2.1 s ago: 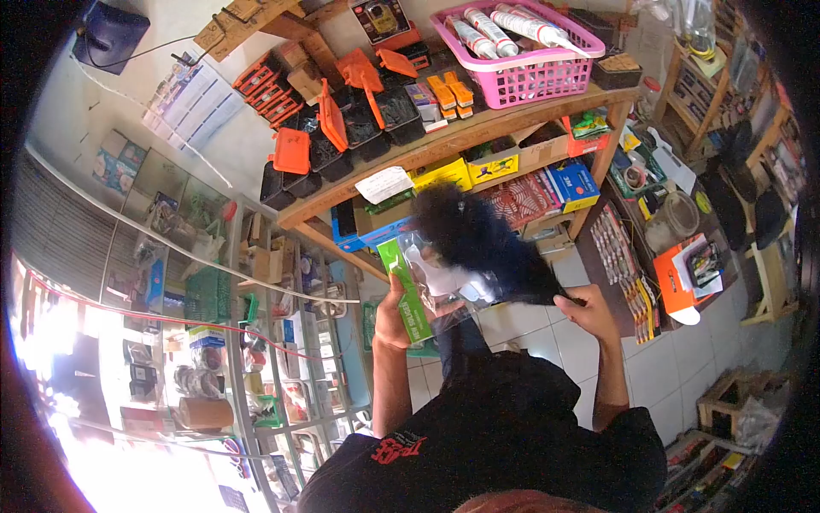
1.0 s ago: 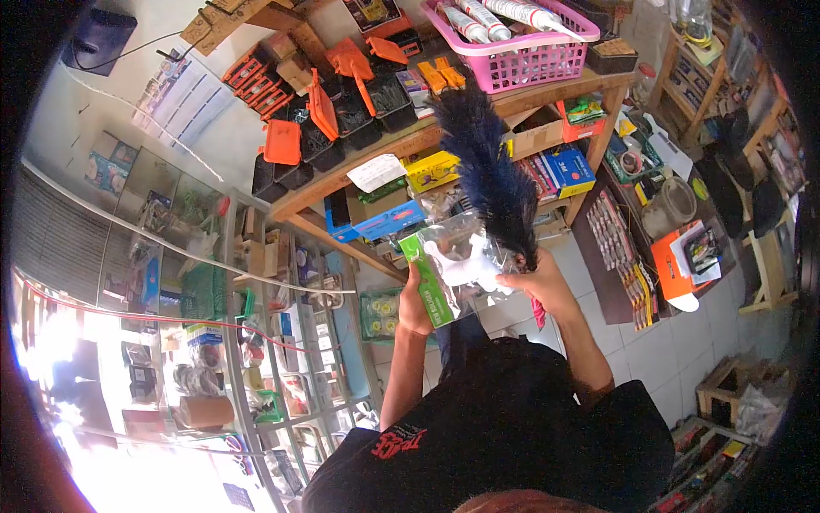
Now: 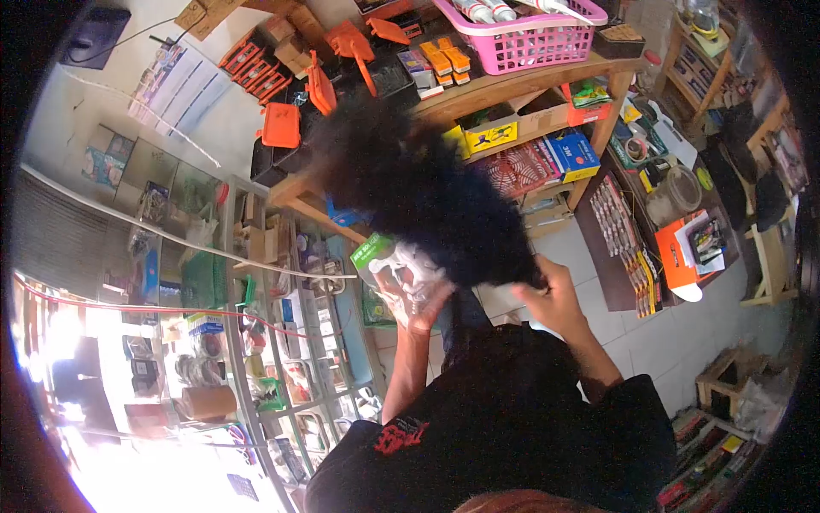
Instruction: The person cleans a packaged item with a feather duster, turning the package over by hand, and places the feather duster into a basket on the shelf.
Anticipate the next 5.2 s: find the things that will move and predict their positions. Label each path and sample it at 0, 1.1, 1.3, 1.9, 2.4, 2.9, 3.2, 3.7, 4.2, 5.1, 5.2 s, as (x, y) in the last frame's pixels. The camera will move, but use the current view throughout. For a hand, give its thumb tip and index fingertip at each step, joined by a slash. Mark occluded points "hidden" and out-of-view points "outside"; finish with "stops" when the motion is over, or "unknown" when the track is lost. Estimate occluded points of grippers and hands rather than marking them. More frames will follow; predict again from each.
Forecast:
dark feather duster with pink handle: (442, 212) (482, 248) (455, 303) (485, 273) (476, 269) (469, 254) (453, 267) (432, 285) (430, 298) (447, 285) (439, 298)
bagged white faucet with green header: (407, 267) (396, 246) (393, 239) (386, 246) (383, 252) (396, 262) (391, 269) (430, 233) (410, 244) (393, 238) (400, 239)
left hand: (403, 267)/(424, 239) (431, 249)/(415, 219) (395, 242)/(407, 212) (355, 262)/(380, 216) (351, 264)/(378, 223) (365, 265)/(399, 234) (372, 265)/(394, 238) (389, 264)/(411, 244) (387, 250)/(412, 217) (382, 259)/(399, 227) (383, 260)/(397, 229)
right hand: (512, 287)/(509, 265) (522, 313)/(522, 318) (518, 329)/(526, 336) (534, 328)/(535, 338) (527, 323)/(527, 334) (518, 317)/(519, 329) (507, 320)/(509, 330) (491, 329)/(495, 337) (499, 329)/(506, 332) (505, 327)/(514, 331) (508, 325)/(517, 330)

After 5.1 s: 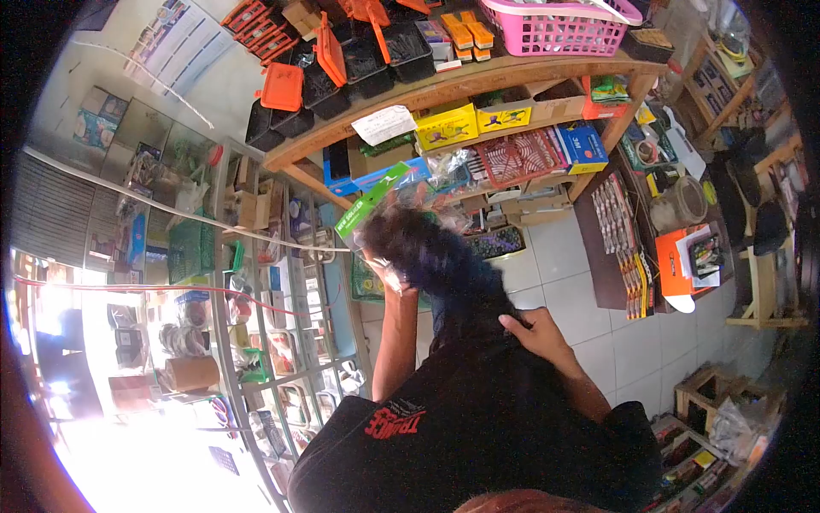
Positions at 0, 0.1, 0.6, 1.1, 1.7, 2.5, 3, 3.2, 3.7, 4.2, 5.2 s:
dark feather duster with pink handle: (446, 269) (437, 282) (472, 254) (502, 209) (481, 253) (477, 283) (478, 298) (483, 274) (488, 238) (466, 303) (506, 212)
bagged white faucet with green header: (395, 215) (402, 218) (390, 230) (439, 249) (444, 288) (456, 242) (451, 238) (456, 225) (460, 279) (454, 246) (459, 262)
left hand: (382, 238)/(402, 204) (383, 239)/(399, 206) (367, 230)/(404, 199) (390, 243)/(447, 217) (395, 244)/(452, 237) (420, 250)/(467, 234) (401, 243)/(449, 224) (403, 237)/(452, 221) (413, 238)/(472, 227) (423, 257)/(424, 225) (428, 242)/(468, 231)
right hand: (503, 319)/(511, 323) (506, 317)/(514, 323) (535, 297)/(538, 310) (557, 258)/(557, 274) (557, 284)/(561, 290) (553, 290)/(566, 290) (562, 304)/(573, 305) (561, 286)/(573, 291) (562, 263)/(576, 270) (546, 301)/(563, 301) (571, 266)/(577, 277)

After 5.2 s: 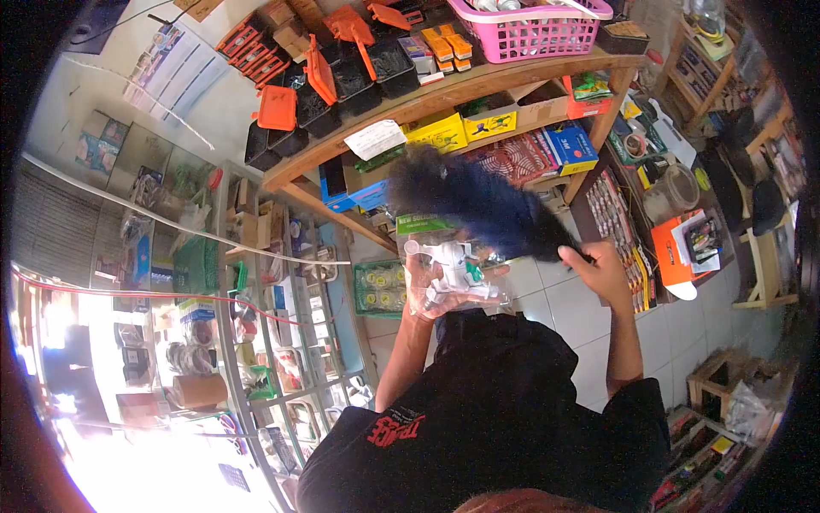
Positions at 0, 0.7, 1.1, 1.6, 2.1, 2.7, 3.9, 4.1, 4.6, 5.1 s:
dark feather duster with pink handle: (493, 212) (497, 248) (494, 272) (520, 222) (500, 248) (494, 266) outside outside outside outside
bagged white faucet with green header: (451, 263) (441, 280) (436, 238) (441, 267) (456, 286) (437, 229) (405, 252) (395, 266) (381, 272) (399, 259)
left hand: (420, 245)/(458, 232) (399, 252)/(438, 230) (391, 248)/(435, 228) (397, 255)/(441, 238) (417, 254)/(453, 236) (413, 261)/(436, 223) (363, 259)/(409, 221) (350, 273)/(395, 233) (344, 278)/(384, 243) (367, 267)/(388, 239)
right hand: (561, 257)/(569, 269) (568, 277)/(577, 281) (578, 281)/(589, 286) (588, 269)/(599, 276) (579, 285)/(587, 290) (561, 283)/(574, 287) (535, 24)/outside outside (556, 101)/(567, 89) (438, 252)/(431, 251)

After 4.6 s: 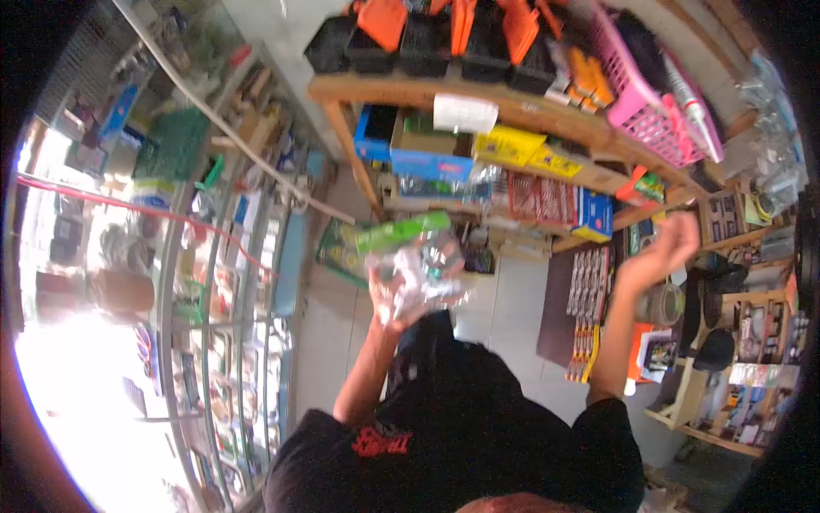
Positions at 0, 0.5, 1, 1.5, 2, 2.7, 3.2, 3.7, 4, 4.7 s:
bagged white faucet with green header: (413, 267) (434, 260) (445, 204) (445, 132) (441, 100) hidden hidden hidden hidden hidden
left hand: (368, 255)/(426, 233) (403, 256)/(432, 232) (357, 257)/(392, 234) (358, 267)/(368, 256) (371, 273)/(380, 263) (383, 275)/(388, 270) (387, 275)/(394, 275) (386, 273)/(393, 271) (380, 276)/(386, 275) (373, 276)/(377, 274)
right hand: (673, 221)/(683, 215) (477, 272)/(464, 263) (479, 201)/(473, 200) (472, 132)/(468, 133) (448, 84)/(450, 84) (460, 126)/(437, 124) (479, 190)/(478, 194) (477, 175)/(468, 180) (478, 178)/(473, 182) (482, 182)/(482, 188)

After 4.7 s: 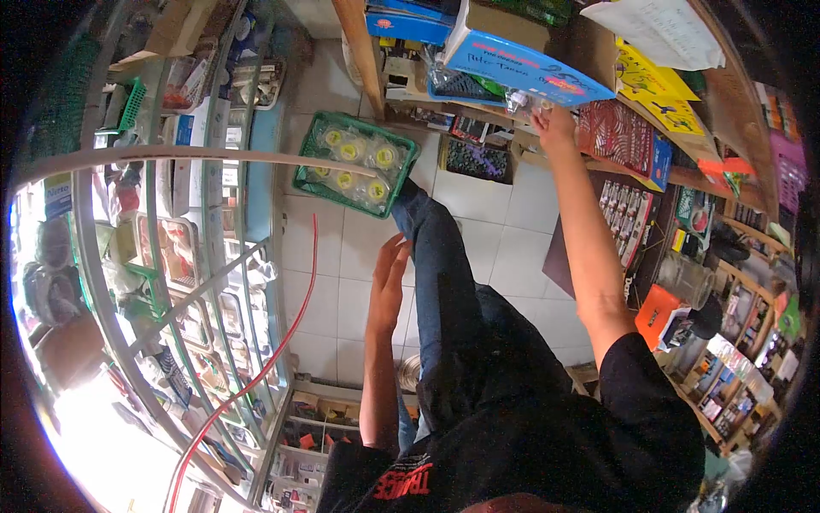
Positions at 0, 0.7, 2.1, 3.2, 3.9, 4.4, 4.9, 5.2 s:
dark feather duster with pink handle: hidden hidden hidden hidden hidden (763, 286) (782, 280) (784, 298)
bagged cream faucet with green header: (528, 103) (530, 102) (650, 319) (717, 328) (678, 347) (638, 317) (644, 388) (611, 408)
left hand: (404, 251)/(402, 234) (410, 255)/(410, 236) (626, 353)/(646, 320) (697, 360)/(705, 308) (648, 374)/(677, 337) (582, 364)/(630, 298) (638, 395)/(647, 340) (593, 403)/(612, 355)
right hand: (555, 94)/(549, 100) (557, 92)/(552, 86) (634, 375)/(638, 342) (669, 390)/(683, 352) unknown

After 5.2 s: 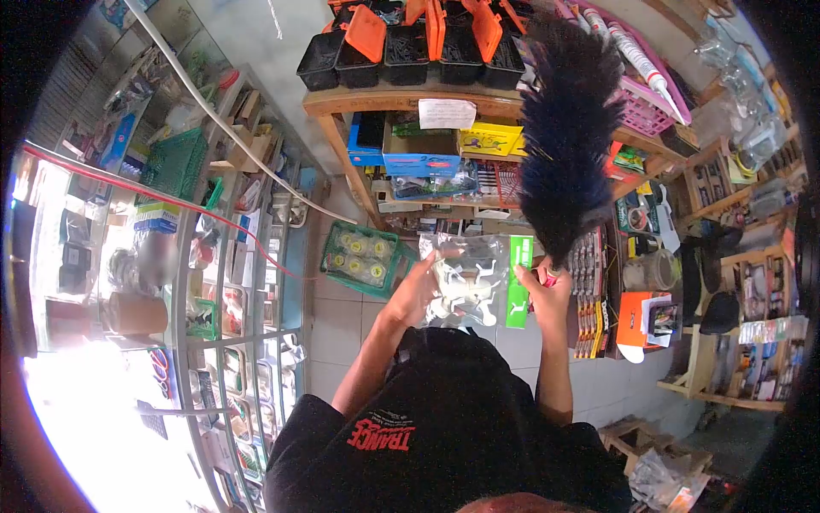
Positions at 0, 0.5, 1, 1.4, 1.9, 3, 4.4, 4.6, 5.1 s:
dark feather duster with pink handle: (566, 160) (620, 198) (626, 252) (501, 217) (433, 257) (469, 243) (409, 294) (457, 259) (467, 264)
bagged cream faucet with green header: (474, 281) (475, 299) (410, 238) (402, 208) (443, 169) (349, 177) (325, 204) (323, 214) (388, 182)
left hand: (430, 252)/(459, 252) (440, 272)/(463, 269) (373, 243)/(392, 228) (374, 219)/(396, 204) (391, 196)/(419, 183) (314, 206)/(344, 178) (292, 238)/(313, 212) (298, 235)/(324, 207) (361, 203)/(385, 187)
right hand: (518, 270)/(544, 286) (525, 297)/(547, 314) (535, 326)/(523, 337) (483, 312)/(485, 304) (480, 316)/(480, 305) (500, 322)/(497, 323) (483, 327)/(487, 340) (498, 328)/(500, 338) (510, 330)/(508, 338)

